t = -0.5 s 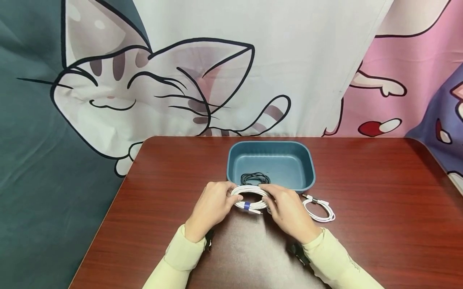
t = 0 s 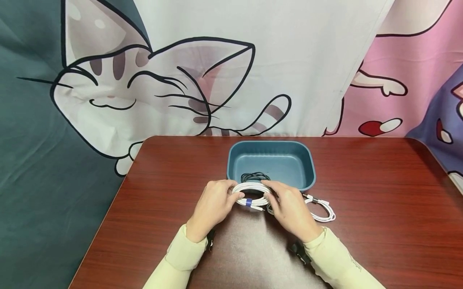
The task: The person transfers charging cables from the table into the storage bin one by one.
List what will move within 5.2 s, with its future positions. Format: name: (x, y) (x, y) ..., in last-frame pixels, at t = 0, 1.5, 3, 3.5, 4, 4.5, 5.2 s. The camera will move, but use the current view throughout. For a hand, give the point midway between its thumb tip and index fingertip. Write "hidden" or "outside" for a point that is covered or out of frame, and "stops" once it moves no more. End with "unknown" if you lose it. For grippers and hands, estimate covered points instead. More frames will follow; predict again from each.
large white coiled cable with blue strap: (252, 196) (257, 188) (273, 177) (277, 175) (279, 174) (282, 172) (284, 173)
left hand: (242, 193) (248, 186) (263, 178) (267, 176) (269, 169) (270, 167) (274, 168)
right hand: (263, 188) (269, 181) (284, 170) (288, 167) (291, 166) (294, 164) (298, 164)

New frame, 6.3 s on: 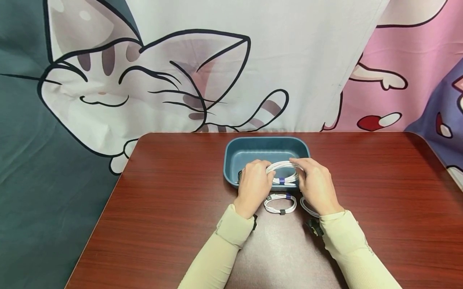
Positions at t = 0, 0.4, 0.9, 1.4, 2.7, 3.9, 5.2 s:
left hand: (273, 170) (273, 170) (274, 172) (273, 171) (273, 172) (272, 173) (263, 172)

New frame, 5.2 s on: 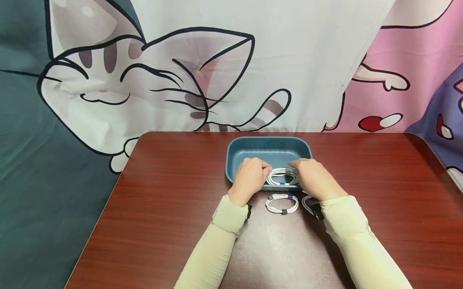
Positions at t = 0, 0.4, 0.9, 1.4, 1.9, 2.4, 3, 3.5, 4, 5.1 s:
left hand: (266, 172) (270, 171) (273, 167) (272, 168) (268, 171) (267, 177) (270, 189) (270, 202) (270, 205) (267, 204)
right hand: (294, 169) (293, 168) (292, 168) (293, 172) (294, 178) (294, 183) (295, 196) (295, 206) (295, 206) (291, 203)

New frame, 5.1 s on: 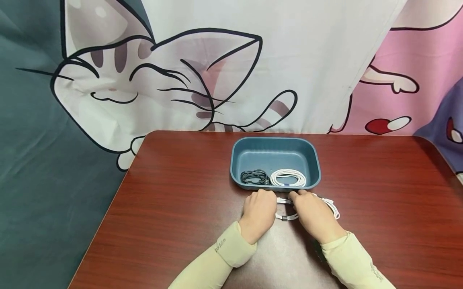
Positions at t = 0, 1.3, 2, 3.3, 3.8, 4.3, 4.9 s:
small white coiled cable with blue and black straps: (285, 209) (284, 206) (284, 204) (282, 193) (280, 191) (279, 188) (277, 184)
left hand: (271, 205) (267, 204) (267, 201) (269, 193) (268, 187) (268, 183) (265, 178)
right hand: (296, 205) (293, 205) (295, 201) (293, 189) (291, 187) (290, 185) (289, 181)

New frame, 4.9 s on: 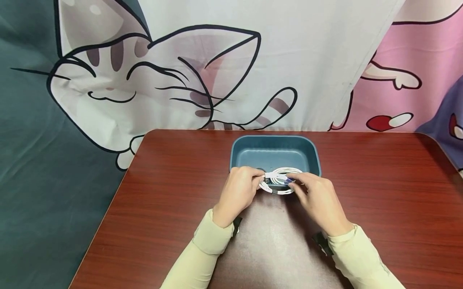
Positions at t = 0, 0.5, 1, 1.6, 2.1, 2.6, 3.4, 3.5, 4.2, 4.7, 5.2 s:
small white coiled cable with blue and black straps: (276, 183) (273, 177) (267, 170) (263, 163) (260, 159) (260, 154) (259, 153) (259, 153) (258, 157) (258, 159) (258, 162)
left hand: (265, 177) (260, 170) (255, 163) (250, 159) (249, 154) (248, 149) (248, 149) (247, 149) (243, 159) (246, 162) (246, 161)
right hand: (289, 180) (285, 174) (280, 167) (274, 158) (272, 153) (272, 147) (271, 146) (271, 146) (268, 153) (267, 155) (271, 153)

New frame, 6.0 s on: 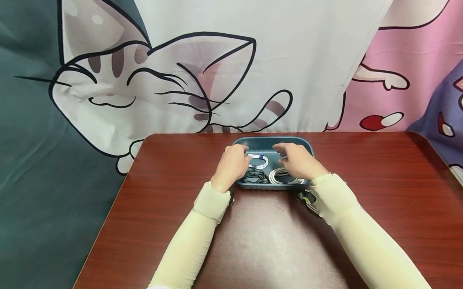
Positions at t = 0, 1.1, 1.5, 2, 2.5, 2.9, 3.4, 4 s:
left hand: (250, 152) (263, 166) (273, 174) (283, 183) (295, 193) (297, 199) (301, 202) (307, 201)
right hand: (277, 153) (301, 164) (311, 167) (320, 176) (323, 191) (325, 196) (326, 200) (326, 201)

